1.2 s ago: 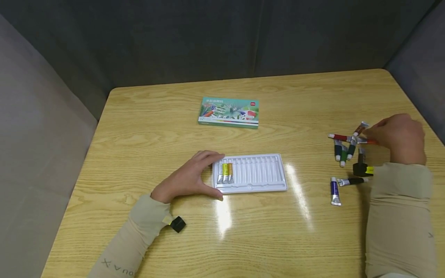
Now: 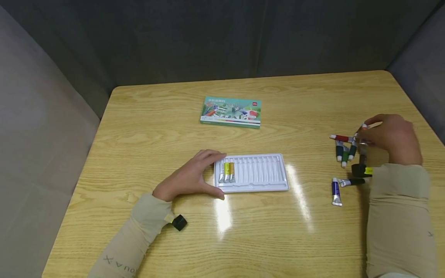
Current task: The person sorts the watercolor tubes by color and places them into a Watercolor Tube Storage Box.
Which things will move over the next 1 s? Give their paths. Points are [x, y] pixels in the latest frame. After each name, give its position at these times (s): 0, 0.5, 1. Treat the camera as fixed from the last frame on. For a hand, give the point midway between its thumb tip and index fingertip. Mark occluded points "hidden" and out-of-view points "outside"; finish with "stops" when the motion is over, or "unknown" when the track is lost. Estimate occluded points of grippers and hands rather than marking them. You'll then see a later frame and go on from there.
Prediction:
orange-red paint tube: [362, 132] [334, 126] [306, 130]
right hand: [367, 131] [334, 124] [306, 126]

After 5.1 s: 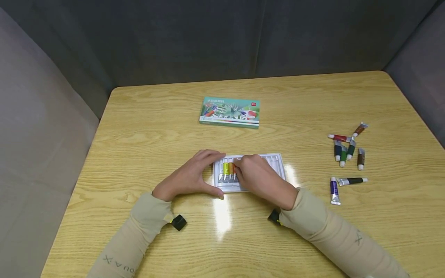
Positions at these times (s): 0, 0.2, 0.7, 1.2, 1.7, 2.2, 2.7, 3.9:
right hand: [244, 171] [243, 171] [244, 170] [244, 163] [262, 146] [289, 131] [317, 121] [340, 133]

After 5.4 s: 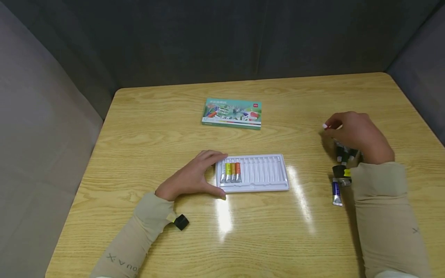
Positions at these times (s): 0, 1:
crimson paint tube: [332, 129] [300, 137]
right hand: [329, 130] [300, 136]

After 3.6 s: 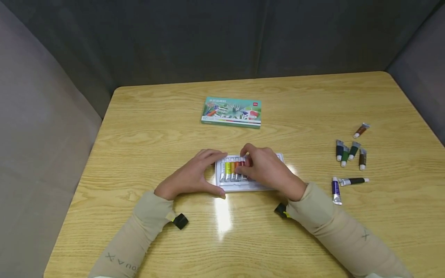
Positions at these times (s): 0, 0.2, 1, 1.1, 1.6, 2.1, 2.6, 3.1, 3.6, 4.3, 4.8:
violet-blue paint tube: [336, 191] [336, 191] [336, 191] [336, 191] [336, 191] [336, 191] [336, 191] [336, 191] [336, 188] [327, 180] [306, 167]
right hand: [245, 163] [246, 164] [245, 167] [246, 166] [252, 162] [265, 152] [292, 155] [323, 172] [334, 184] [325, 177] [306, 164]

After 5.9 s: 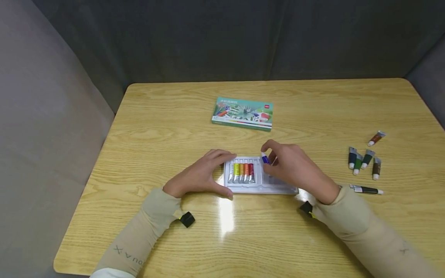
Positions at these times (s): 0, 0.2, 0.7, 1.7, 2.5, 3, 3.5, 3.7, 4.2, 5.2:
violet-blue paint tube: [266, 162] [263, 162] [259, 166] [256, 169] stops
right hand: [269, 159] [266, 160] [263, 164] [260, 167] [261, 167] [260, 167] [264, 167] [268, 165] [286, 152] [343, 148]

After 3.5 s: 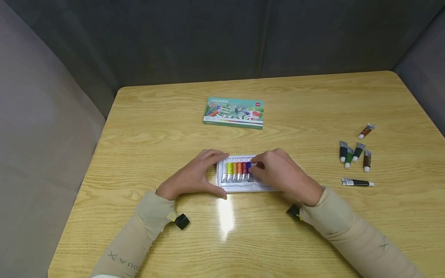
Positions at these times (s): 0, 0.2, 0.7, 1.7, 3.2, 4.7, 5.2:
dark navy paint tube: [343, 151] [343, 151] [343, 151] [343, 151] [332, 148] [313, 144] [302, 141]
right hand: [256, 166] [260, 163] [278, 149] [334, 143] [334, 148] [312, 144] [302, 142]

